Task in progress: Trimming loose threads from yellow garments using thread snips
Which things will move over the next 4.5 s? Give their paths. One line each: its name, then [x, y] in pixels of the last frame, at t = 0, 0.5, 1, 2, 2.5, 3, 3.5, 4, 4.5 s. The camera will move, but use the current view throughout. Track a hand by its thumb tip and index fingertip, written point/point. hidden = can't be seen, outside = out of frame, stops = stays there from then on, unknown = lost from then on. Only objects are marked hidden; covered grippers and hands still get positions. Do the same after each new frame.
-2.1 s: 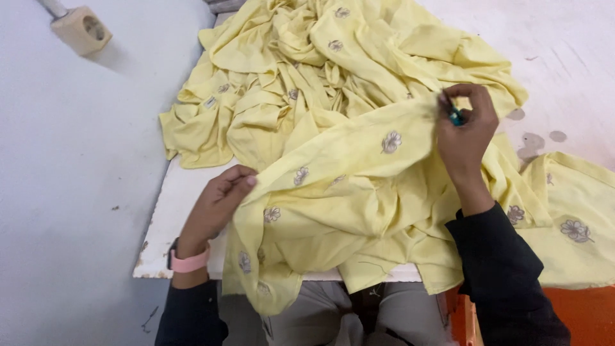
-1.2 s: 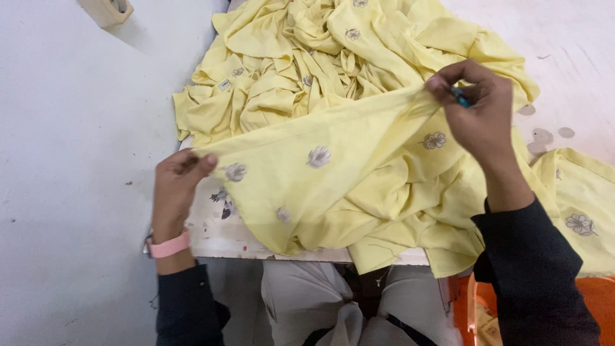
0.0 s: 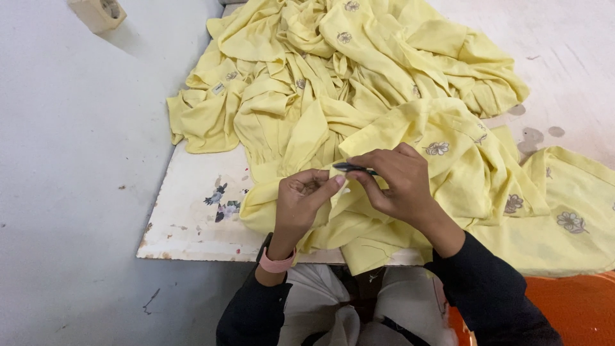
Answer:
thread snips: [357, 169] [380, 131] [385, 135] [373, 143] [393, 128] [379, 136] [365, 134] [356, 135] [350, 138]
yellow embroidered shirt: [413, 197] [409, 176] [395, 178] [392, 181] [394, 177] [389, 181] [392, 187] stops
left hand: [343, 179]/[339, 180] [324, 126]/[329, 126] [329, 139]/[326, 143] [348, 161]/[343, 157] [312, 127]/[331, 129] [322, 139]/[316, 141] [311, 138]/[315, 127] [317, 140]/[322, 128] [315, 141]/[320, 129]
right hand: [351, 167]/[347, 159] [353, 137]/[361, 116] [359, 136]/[361, 125] [352, 141]/[354, 136] [377, 118]/[381, 120] [357, 133]/[364, 128] [359, 136]/[361, 127] [360, 133]/[356, 130] [359, 136]/[354, 133]

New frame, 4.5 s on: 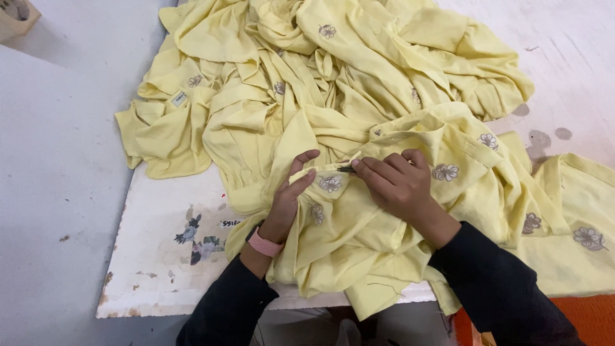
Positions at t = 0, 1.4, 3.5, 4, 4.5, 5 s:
thread snips: [350, 169] [351, 169] hidden hidden hidden [426, 128]
yellow embroidered shirt: [399, 223] [397, 227] [477, 208] [475, 230] [260, 151] [249, 224]
left hand: [304, 168]/[308, 150] [321, 176]/[311, 155] [382, 282]/[386, 261] [333, 218]/[317, 186] outside [370, 164]/[359, 154]

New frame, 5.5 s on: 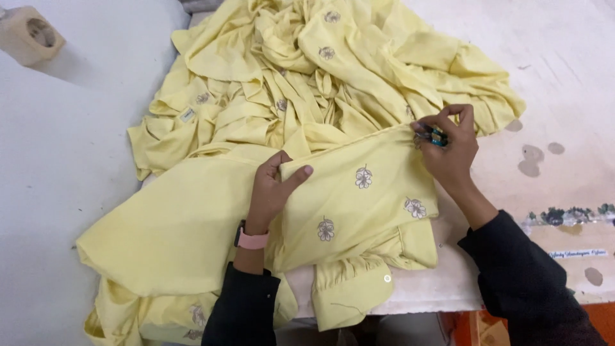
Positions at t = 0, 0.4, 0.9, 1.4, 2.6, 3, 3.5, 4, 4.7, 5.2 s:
thread snips: [433, 136] [402, 181] [392, 152] [366, 171] [356, 177] [355, 178] [395, 170] [425, 140] [427, 132] [342, 188]
yellow embroidered shirt: [288, 221] [269, 217] [267, 220] [268, 220] [268, 222] [269, 222] [266, 222] [279, 229] [275, 237] [274, 236]
left hand: [308, 165]/[291, 174] [370, 189]/[351, 152] [357, 182]/[330, 174] [364, 193]/[337, 178] [363, 191]/[338, 182] [359, 192]/[338, 185] [333, 180]/[328, 181] [301, 183]/[298, 170] [334, 208]/[343, 188] [336, 197]/[332, 164]
right hand: [415, 127]/[421, 124] [380, 171]/[377, 169] [376, 164]/[383, 143] [368, 174]/[366, 163] [370, 178]/[360, 168] [373, 181]/[361, 170] [389, 173]/[384, 163] [423, 140]/[425, 135] [420, 136]/[426, 122] [360, 197]/[350, 185]

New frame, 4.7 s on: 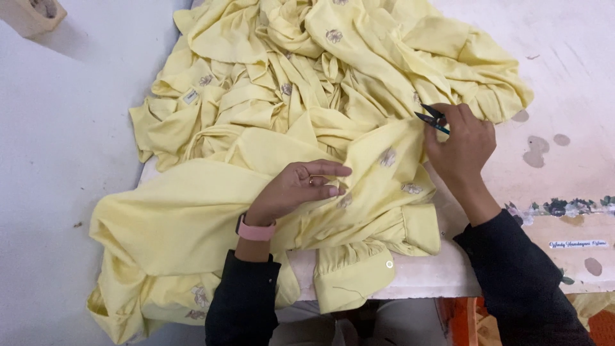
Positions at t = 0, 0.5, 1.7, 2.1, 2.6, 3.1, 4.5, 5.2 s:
thread snips: [434, 119] [347, 173] [394, 159] [397, 161] [367, 161] [360, 173] [409, 152] [365, 163]
yellow embroidered shirt: [279, 221] [278, 219] [276, 215] [275, 209] [269, 208] [267, 206] [274, 206] [274, 203]
left hand: [340, 191]/[349, 172] [342, 182]/[338, 149] [343, 174]/[336, 143] [348, 167]/[352, 167] [343, 167]/[350, 163] [345, 173]/[354, 171] [362, 166]/[339, 162] [361, 177]/[335, 173]
right hand: [426, 124]/[433, 109] [366, 182]/[356, 169] [369, 164]/[375, 131] [369, 160]/[373, 151] [376, 154]/[371, 152] [367, 164]/[361, 162] [379, 155]/[389, 141] [368, 164]/[367, 155]

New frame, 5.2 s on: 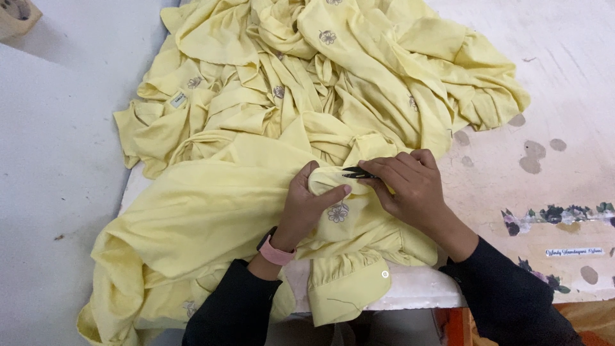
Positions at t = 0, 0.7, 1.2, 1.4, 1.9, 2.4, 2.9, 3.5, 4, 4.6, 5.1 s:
thread snips: [360, 173] [352, 176] [388, 169] [397, 161] [399, 151] [351, 181] [355, 179] [391, 191] [368, 179] [376, 179] [373, 189]
yellow embroidered shirt: [264, 216] [265, 220] [266, 220] [271, 223] [272, 223] [268, 221] [269, 220] [265, 222] [262, 224] [262, 224] [270, 227]
left hand: [356, 187]/[329, 184] [359, 191]/[333, 190] [346, 204]/[327, 192] [330, 195]/[309, 185] [327, 180]/[296, 179] [336, 180]/[307, 181] [337, 181]/[307, 182] [340, 182]/[312, 182] [332, 179]/[309, 180] [335, 185]/[311, 179] [343, 204]/[319, 186]
right hand: [363, 173]/[362, 164] [362, 174]/[357, 170] [382, 169]/[379, 166] [395, 156]/[389, 155] [388, 151]/[393, 138] [361, 179]/[356, 172] [365, 180]/[359, 172] [365, 184]/[363, 183] [358, 182]/[361, 171] [356, 186]/[360, 168] [351, 190]/[354, 183]

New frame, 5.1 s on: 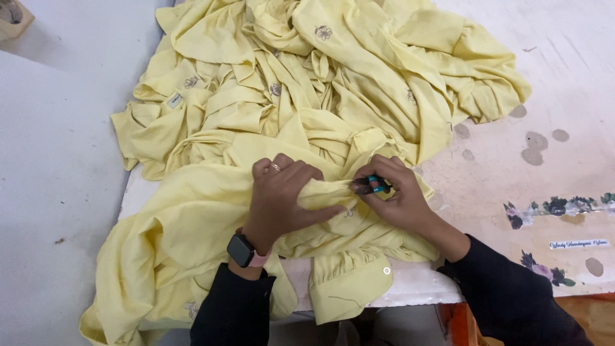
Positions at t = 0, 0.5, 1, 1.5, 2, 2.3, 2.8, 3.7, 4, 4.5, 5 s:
thread snips: [373, 185] [379, 179] [382, 178] [374, 171] [359, 176] [358, 178] [356, 175] [383, 185] [377, 191] [372, 203] [363, 179]
left hand: [342, 201]/[318, 183] [303, 174]/[304, 178] [347, 195]/[322, 184] [344, 174]/[316, 180] [349, 180]/[315, 184] [350, 182]/[317, 186] [355, 181]/[316, 187] [310, 166]/[293, 162] [314, 168]/[293, 172] [324, 171]/[315, 157] [339, 183]/[332, 161]
right hand: [350, 187]/[353, 179] [359, 177]/[360, 173] [361, 175]/[363, 168] [352, 175]/[359, 154] [354, 179]/[354, 164] [353, 180]/[352, 168] [357, 177]/[356, 166] [359, 180]/[364, 174] [352, 188]/[361, 182] [344, 218]/[357, 191] [358, 184]/[354, 168]

